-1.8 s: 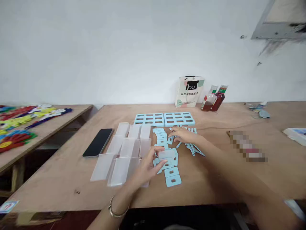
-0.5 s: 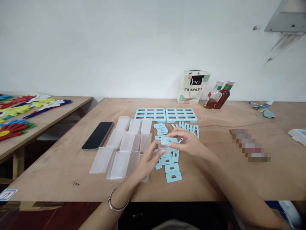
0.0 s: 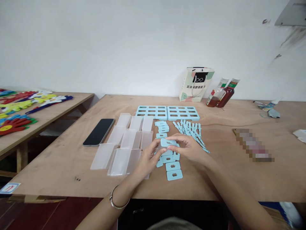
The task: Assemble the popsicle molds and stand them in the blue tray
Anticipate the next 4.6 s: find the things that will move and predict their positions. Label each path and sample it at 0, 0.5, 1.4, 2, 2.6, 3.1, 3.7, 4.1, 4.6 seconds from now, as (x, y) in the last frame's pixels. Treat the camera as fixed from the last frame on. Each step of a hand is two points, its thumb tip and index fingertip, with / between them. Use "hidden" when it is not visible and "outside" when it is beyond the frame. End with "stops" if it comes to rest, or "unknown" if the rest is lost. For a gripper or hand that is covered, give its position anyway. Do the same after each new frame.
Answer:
translucent popsicle mold: (166, 149) (164, 150) (166, 153) (165, 153) (163, 152) (163, 155) (166, 154) (150, 116) (142, 101)
blue slotted lid: (168, 142) (168, 144) (167, 145) (166, 145) (163, 141) (164, 144) (166, 145) (147, 107) (140, 96)
blue popsicle stick: hidden hidden (197, 132) (173, 139) (163, 135) (165, 139) (167, 140) (147, 101) (139, 93)
left hand: (166, 147)/(167, 142) (164, 150)/(166, 142) (165, 148)/(163, 135) (168, 149)/(168, 144) (163, 146)/(159, 133) (163, 150)/(163, 141) (163, 151)/(165, 144) (145, 113)/(144, 109) (138, 100)/(139, 97)
right hand: (167, 148)/(163, 140) (169, 149)/(164, 139) (194, 129)/(196, 131) (177, 135)/(177, 139) (170, 155)/(169, 138) (170, 154)/(170, 144) (172, 155)/(171, 144) (179, 148)/(184, 129) (180, 144)/(178, 133)

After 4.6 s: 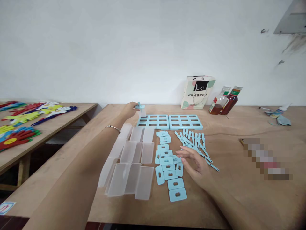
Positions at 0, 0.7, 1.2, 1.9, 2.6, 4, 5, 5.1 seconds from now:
translucent popsicle mold: (148, 134) (148, 134) (148, 134) (156, 133) (173, 167) (171, 170) stops
left hand: (139, 110)/(140, 107) (141, 112)/(143, 111) (153, 123)/(147, 119) (164, 133)/(157, 124) (175, 169)/(172, 163) (175, 169)/(175, 161) (174, 168)/(174, 159) (176, 171)/(173, 159)
right hand: (183, 160)/(180, 147) (180, 157)/(176, 155) (181, 155)/(178, 153) (179, 162)/(175, 154) (180, 158)/(177, 154) (177, 167)/(173, 159) stops

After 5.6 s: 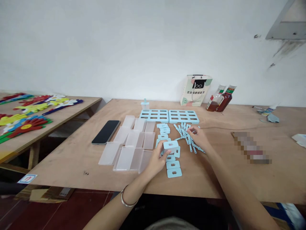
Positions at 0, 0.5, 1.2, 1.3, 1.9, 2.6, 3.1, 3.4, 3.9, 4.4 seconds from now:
translucent popsicle mold: (170, 151) (170, 150) (171, 149) (171, 149) (169, 149) (169, 150) (160, 119) (157, 105) (155, 107) (154, 106)
blue slotted lid: (171, 144) (171, 143) (171, 143) (171, 143) (169, 143) (169, 143) (158, 112) (157, 99) (155, 104) (154, 103)
blue popsicle stick: (188, 131) (186, 133) (180, 132) (178, 134) (172, 139) (171, 139) (158, 109) (157, 97) (155, 101) (155, 101)
left hand: (171, 149)/(170, 145) (171, 149)/(170, 143) (170, 149)/(171, 143) (170, 149)/(171, 142) (171, 147)/(171, 142) (171, 148)/(170, 139) (156, 118)/(157, 112) (154, 103)/(155, 101) (151, 106)/(153, 105) (151, 107)/(154, 104)
right hand: (187, 130)/(187, 132) (182, 134)/(185, 134) (184, 128)/(183, 129) (180, 131)/(180, 132) (172, 141)/(170, 142) (172, 140)/(169, 142) (187, 125)/(182, 128) (183, 127)/(179, 131) (180, 130)/(176, 134) (179, 131)/(175, 135)

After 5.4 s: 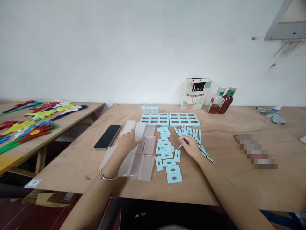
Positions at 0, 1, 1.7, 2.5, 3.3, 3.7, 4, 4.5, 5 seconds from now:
translucent popsicle mold: (134, 140) (169, 153) stops
blue slotted lid: (177, 155) (178, 156) (181, 155) (170, 146) stops
blue popsicle stick: (180, 146) (180, 146) (180, 146) (180, 146) (180, 146) (180, 146) (180, 146) (178, 137) (171, 138)
left hand: (140, 139)/(133, 134) (169, 154)/(168, 151) (167, 152)/(165, 149) (170, 153)/(169, 152) (168, 151)/(170, 140) stops
right hand: (180, 139)/(178, 141) (180, 160)/(176, 153) (182, 159)/(183, 154) (170, 151)/(168, 144) (171, 149)/(167, 141) (185, 134)/(182, 133) (186, 145)/(180, 146) (187, 145)/(183, 147) (174, 135)/(174, 139)

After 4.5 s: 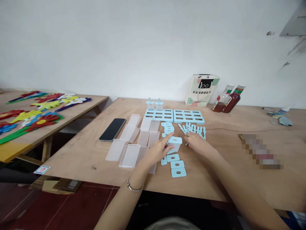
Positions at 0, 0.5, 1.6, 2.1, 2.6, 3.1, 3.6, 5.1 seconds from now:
translucent popsicle mold: (174, 147) (174, 147) (174, 147) (174, 147) (174, 147) (173, 147) (173, 145) (168, 107)
blue slotted lid: (175, 140) (175, 140) (175, 140) (174, 139) (173, 139) (173, 139) (175, 138) (168, 103)
blue popsicle stick: (184, 133) (181, 131) (177, 136) (176, 134) (176, 135) (175, 135) (176, 135) (169, 101)
right hand: (191, 141)/(187, 143) (181, 130)/(181, 134) (177, 139)/(176, 141) (173, 136)/(173, 139) (176, 137)/(172, 135) (174, 138)/(172, 133) (177, 143)/(178, 142) (170, 108)/(170, 108)

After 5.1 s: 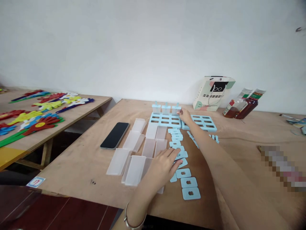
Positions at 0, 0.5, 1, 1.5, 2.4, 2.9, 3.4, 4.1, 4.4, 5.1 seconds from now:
translucent popsicle mold: (118, 162) (119, 161) (135, 150) (184, 146) (191, 155) stops
blue slotted lid: hidden hidden (180, 155) (182, 154) (192, 147) (192, 149) (191, 149) (192, 150) (192, 150) (191, 148)
left hand: (182, 161)/(183, 152) (126, 151)/(115, 144) (144, 146)/(129, 128) (182, 146)/(188, 140) (190, 154)/(190, 146) (191, 154)/(189, 150) (189, 153)/(191, 147) (187, 154)/(191, 149) (187, 154)/(191, 148) (187, 153)/(189, 146)
right hand: (178, 113)/(177, 112) (192, 122)/(189, 120) (201, 142)/(197, 142) (180, 158)/(179, 152) (195, 151)/(192, 146) (196, 153)/(192, 149) (195, 153)/(192, 149) (196, 137)/(197, 138) (193, 137)/(196, 139) (205, 135)/(206, 136)

